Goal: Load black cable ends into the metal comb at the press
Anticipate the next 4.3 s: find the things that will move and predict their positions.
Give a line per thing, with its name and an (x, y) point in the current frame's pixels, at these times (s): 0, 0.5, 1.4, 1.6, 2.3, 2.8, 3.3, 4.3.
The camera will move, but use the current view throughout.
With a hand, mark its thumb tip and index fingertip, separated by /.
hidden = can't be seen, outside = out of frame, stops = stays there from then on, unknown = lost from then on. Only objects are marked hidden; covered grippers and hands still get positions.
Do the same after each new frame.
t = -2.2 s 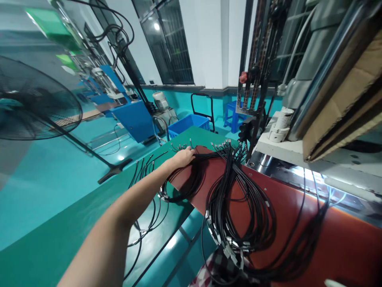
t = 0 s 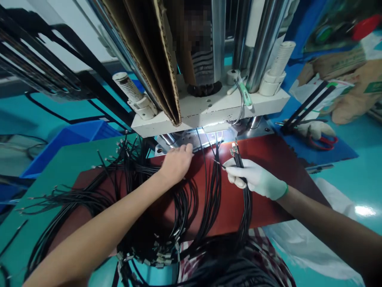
black cable bundle with metal terminals: (247, 203) (249, 219) (244, 224) (243, 225) (246, 213) (244, 219) (244, 220) (243, 216)
metal comb bar: hidden (203, 168) (221, 155) (223, 155) (222, 157) (220, 158) (223, 156) (221, 160)
left hand: (191, 153)/(188, 152) (192, 170)/(191, 184) (221, 157)/(220, 168) (224, 160)/(218, 170) (221, 162)/(216, 171) (220, 161)/(218, 173) (223, 163)/(217, 173) (219, 164)/(217, 174)
right hand: (226, 169)/(223, 169) (219, 184)/(214, 191) (216, 185)/(220, 194) (216, 187)/(218, 196) (228, 171)/(231, 180) (217, 183)/(225, 192) (217, 179)/(223, 186) (219, 181)/(222, 186)

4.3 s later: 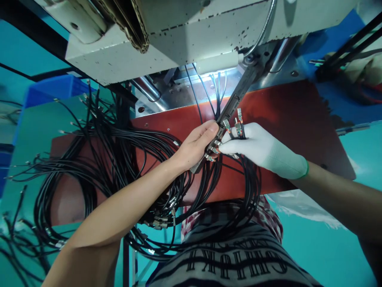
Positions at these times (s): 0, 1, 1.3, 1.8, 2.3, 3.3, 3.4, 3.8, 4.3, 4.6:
black cable bundle with metal terminals: (252, 191) (251, 194) (249, 194) (251, 194) (250, 185) stops
metal comb bar: (224, 118) (236, 117) (228, 116) (233, 116) (224, 115) (218, 118) (217, 118) (225, 122) (223, 122) (223, 125)
left hand: (221, 124)/(218, 139) (231, 133)/(216, 142) (224, 126)/(214, 139) (228, 132)/(217, 142) (221, 126)/(213, 140) (217, 123)/(212, 137) (217, 122)/(211, 137) (226, 128)/(211, 142) (220, 128)/(211, 142) (222, 132)/(211, 143)
right hand: (221, 147)/(225, 154) (219, 150)/(227, 157) (218, 148)/(220, 155) (219, 148)/(224, 157) (244, 122)/(234, 128) (220, 135)/(221, 140) (219, 133)/(221, 141) (225, 138)/(227, 146) (231, 138)/(231, 140) (230, 135)/(234, 144)

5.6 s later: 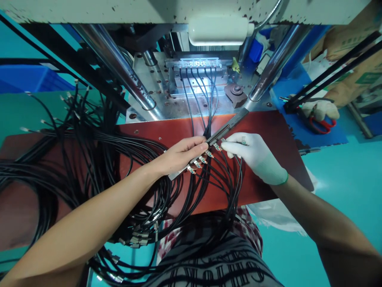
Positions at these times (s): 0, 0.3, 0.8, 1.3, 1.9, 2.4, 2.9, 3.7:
black cable bundle with metal terminals: (233, 194) (235, 194) (236, 193) (232, 196) (231, 192) (226, 197) (224, 196) (214, 204)
right hand: (222, 144)/(231, 157) (222, 145)/(231, 157) (240, 157)/(241, 153) (282, 121)/(263, 129) (226, 139)/(235, 150) (226, 152)/(227, 149) (224, 151)/(226, 152) (212, 161)/(215, 158)

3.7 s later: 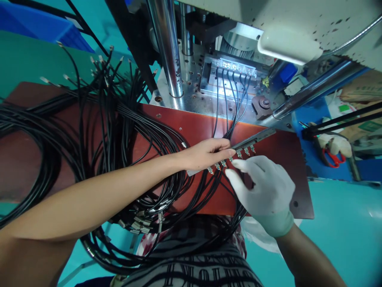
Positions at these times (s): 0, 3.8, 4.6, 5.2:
black cable bundle with metal terminals: (236, 210) (248, 189) stops
metal comb bar: (234, 149) (241, 142) stops
black cable bundle with molded ends: (208, 187) (234, 155) (175, 222) hidden
metal comb bar: (235, 67) (225, 76) (217, 112) (212, 119)
left hand: (237, 152)/(221, 157) (248, 129)/(253, 145) unknown
right hand: (231, 166)/(234, 164) (229, 74)/(236, 96) (215, 118)/(226, 118) (219, 122)/(216, 117)

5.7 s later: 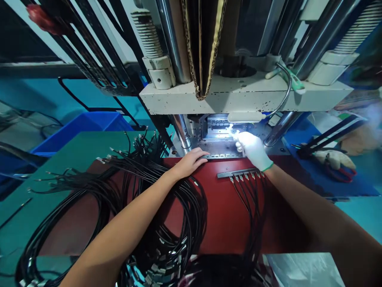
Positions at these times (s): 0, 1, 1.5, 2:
metal comb bar: (240, 173) (240, 173) (240, 173) (253, 170)
left hand: (207, 159)/(211, 155) (205, 159)/(207, 155) (212, 158)/(208, 148) (249, 176)/(247, 173)
right hand: (237, 133)/(234, 140) (254, 132)/(250, 131) (361, 249)/(363, 245) outside/(355, 212)

